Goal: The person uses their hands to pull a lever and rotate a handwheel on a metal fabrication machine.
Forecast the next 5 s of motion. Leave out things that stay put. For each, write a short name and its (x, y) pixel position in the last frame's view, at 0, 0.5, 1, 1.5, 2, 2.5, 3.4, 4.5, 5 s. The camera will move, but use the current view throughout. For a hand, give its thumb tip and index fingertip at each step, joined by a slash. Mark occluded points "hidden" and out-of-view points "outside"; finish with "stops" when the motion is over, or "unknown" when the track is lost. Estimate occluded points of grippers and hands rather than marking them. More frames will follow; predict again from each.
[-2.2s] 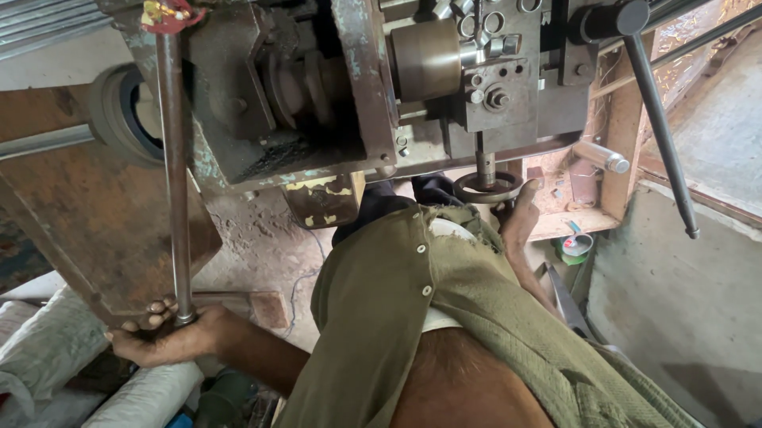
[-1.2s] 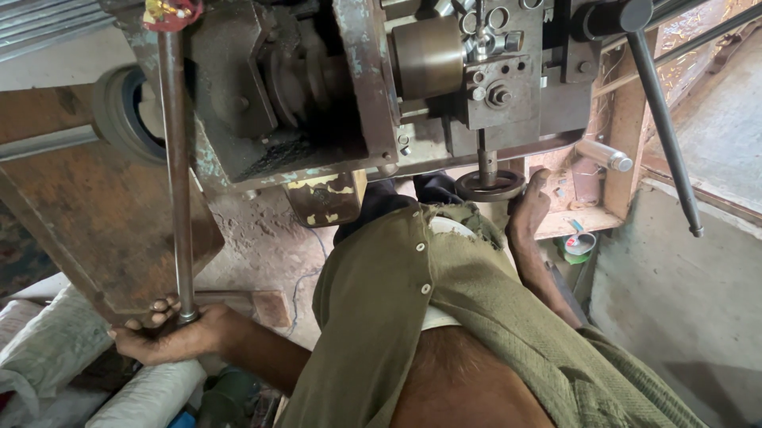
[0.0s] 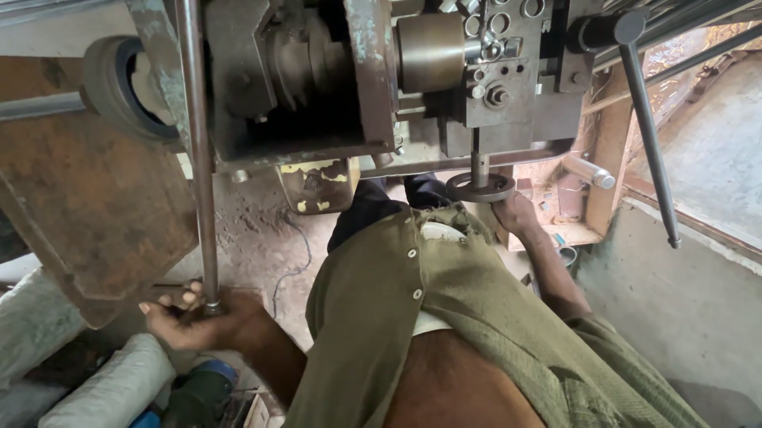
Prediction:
long steel lever: (200, 152) (177, 155) (174, 155) (174, 154) (171, 155) (173, 154) (199, 167) (195, 150) (190, 148)
left hand: (189, 293)/(150, 311) (92, 323)/(118, 305) (95, 322)/(119, 308) (93, 319)/(120, 306) (95, 320)/(124, 306) (97, 312)/(123, 299) (202, 298)/(180, 295) (172, 285)/(181, 288) (161, 283)/(173, 285)
right hand: (491, 195)/(495, 185) (492, 210)/(481, 201) (493, 198)/(481, 202) (529, 186)/(492, 197) (482, 192)/(471, 197) (464, 203)/(458, 199) (494, 197)/(490, 197) (453, 199)/(453, 195) (459, 205)/(457, 196)

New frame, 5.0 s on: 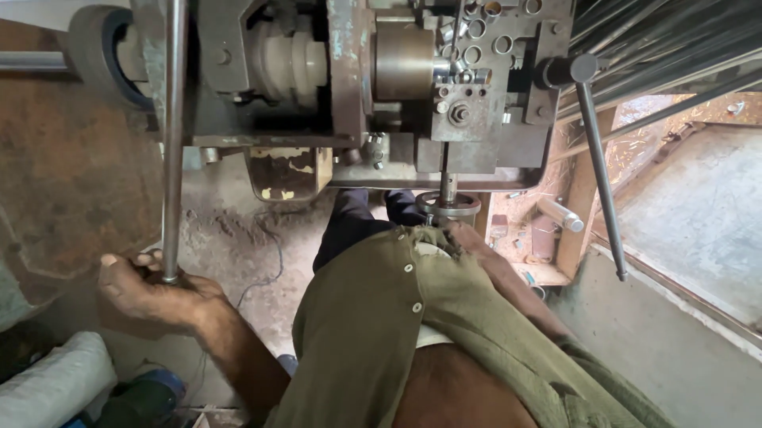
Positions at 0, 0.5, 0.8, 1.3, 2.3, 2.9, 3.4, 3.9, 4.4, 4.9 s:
long steel lever: (174, 125) (178, 134) (189, 150) (187, 162) (192, 161) (193, 153) (190, 139) (185, 133) (181, 125) (179, 129)
bunch of small metal rings: (483, 39) (483, 39) (483, 39) (464, 53) (469, 50) hidden hidden hidden hidden hidden
left hand: (112, 261)/(126, 266) (114, 260)/(122, 262) (129, 255)/(135, 255) (131, 258)/(140, 254) (131, 260)/(146, 258) (133, 260)/(142, 258) (126, 256)/(141, 261) (123, 260)/(139, 264) (124, 258)/(143, 263) (127, 257)/(148, 266)
right hand: (431, 228)/(429, 220) (497, 122)/(527, 49) (502, 85)/(510, 12) (481, 66)/(479, 31) (479, 31)/(473, 25) (464, 48)/(461, 19) outside outside (521, 71)/(517, 73) (512, 129)/(513, 108)

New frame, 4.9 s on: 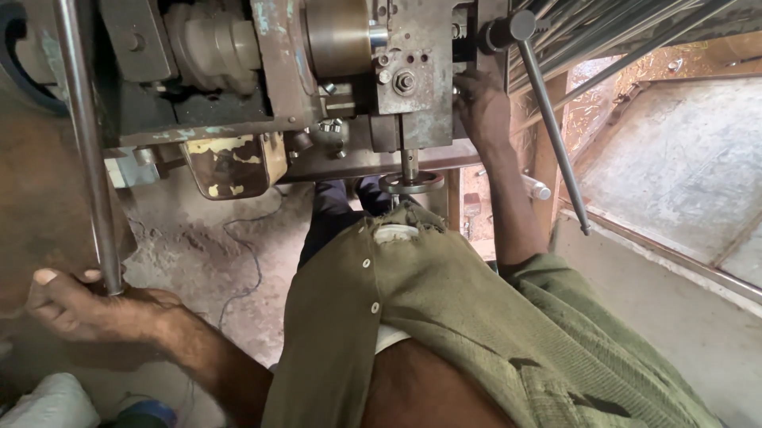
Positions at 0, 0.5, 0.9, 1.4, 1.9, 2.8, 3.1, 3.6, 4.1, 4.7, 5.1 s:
long steel lever: (87, 133) (90, 136) (96, 136) (91, 128) (89, 118) (99, 128) (96, 131) (111, 141) (98, 155) (91, 137) (78, 134)
left hand: (44, 278)/(74, 285) (48, 277)/(76, 281) (50, 278)/(70, 275) (51, 274)/(72, 276) (51, 276)/(71, 280) (59, 278)/(83, 282) (60, 281)/(77, 280) (65, 278)/(82, 277) (53, 277)/(59, 272) (85, 262)/(82, 261) (100, 266)/(84, 252)
right hand: (458, 99)/(455, 77) (476, 62)/(469, 49) (476, 62)/(469, 43) (470, 36)/(465, 18) (544, 59)/(499, 47) (585, 28)/(551, 15) outside (509, 91)/(518, 76) (449, 39)/(451, 25) (357, 178)/(346, 168) (329, 118)/(322, 92)

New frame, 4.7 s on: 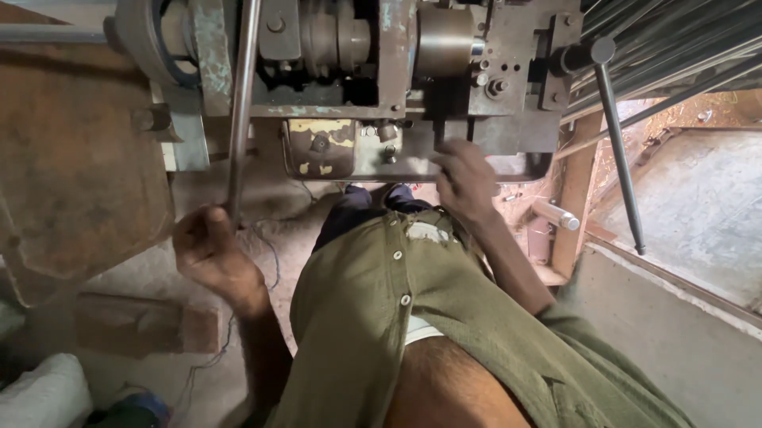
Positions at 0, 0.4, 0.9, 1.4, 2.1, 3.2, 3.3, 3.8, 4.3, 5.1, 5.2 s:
long steel lever: (243, 101) (237, 96) (235, 96) (230, 107) (235, 98) (199, 110) (194, 111) (186, 67) (189, 59) (171, 83) (171, 82)
left hand: (216, 211)/(211, 210) (228, 216)/(215, 202) (233, 222)/(220, 192) (241, 234)/(224, 192) (263, 246)/(244, 197) (84, 265)/(69, 245) (73, 263)/(78, 232) (39, 237)/(65, 217) (148, 197)/(49, 210) (48, 237)/(27, 205) (47, 237)/(28, 206)
right hand: (444, 171)/(439, 160) (405, 121)/(403, 97) (391, 70)/(392, 60) (390, 69)/(399, 50) (428, 263)/(434, 252) (443, 202)/(428, 202) (453, 204)/(442, 205) (440, 184)/(430, 182) (452, 201)/(444, 207) (431, 205)/(425, 198) (463, 208)/(454, 218)

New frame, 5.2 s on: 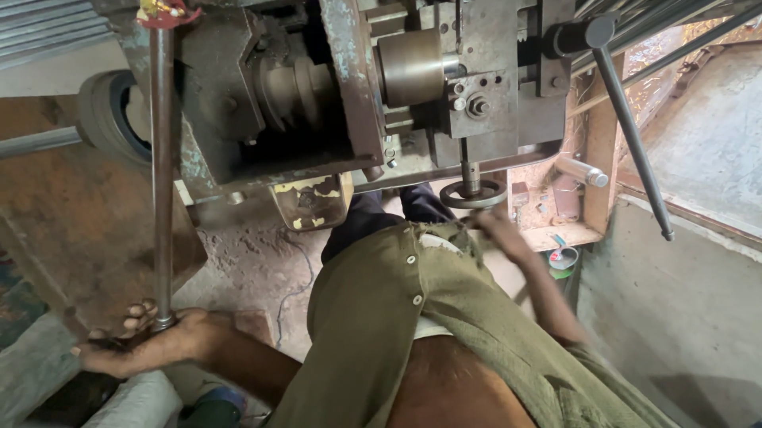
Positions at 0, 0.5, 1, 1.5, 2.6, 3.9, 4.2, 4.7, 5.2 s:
left hand: (96, 356)/(77, 324) (94, 366)/(77, 331) (81, 354)/(104, 329) (88, 353)/(116, 332) (99, 362)/(76, 326) (93, 367)/(83, 332) (79, 357)/(103, 336) (83, 357)/(86, 325) (121, 349)/(87, 345)
right hand: (475, 217)/(467, 226) (454, 217)/(448, 215) (515, 194)/(484, 191) (534, 191)/(494, 195) (489, 208)/(478, 208) (500, 194)/(476, 198) (518, 189)/(485, 195) (433, 203)/(435, 193) (457, 207)/(451, 199)

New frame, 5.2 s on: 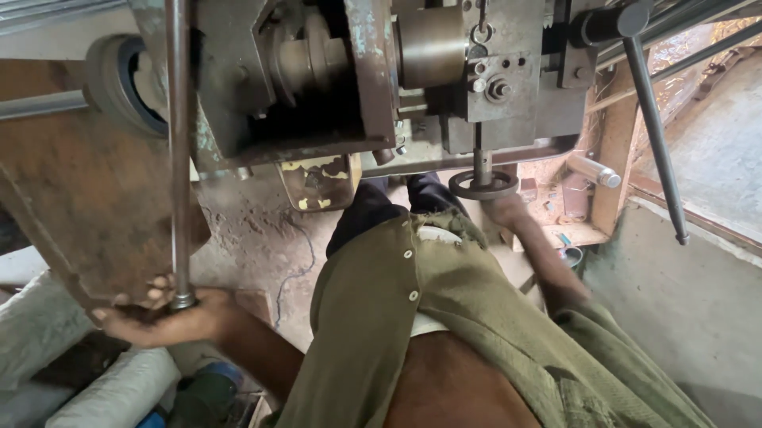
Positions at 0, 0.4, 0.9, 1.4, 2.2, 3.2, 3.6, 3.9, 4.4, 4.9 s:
long steel lever: (180, 147) (173, 145) (167, 152) (166, 147) (164, 146) (167, 153) (162, 146) (162, 147) (166, 147) (174, 148)
left hand: (128, 315)/(94, 309) (92, 329)/(77, 298) (76, 322)/(107, 302) (77, 319)/(108, 303) (128, 323)/(100, 298) (78, 327)/(107, 308) (76, 323)/(107, 305) (79, 324)/(110, 302) (81, 320)/(111, 302) (99, 330)/(121, 302)
right hand: (470, 194)/(465, 186) (457, 203)/(453, 197) (491, 187)/(480, 201) (538, 178)/(501, 189) (500, 203)/(486, 202) (454, 199)/(453, 189) (532, 177)/(498, 176) (538, 175)/(501, 183) (465, 186)/(458, 185) (475, 185)/(457, 184)

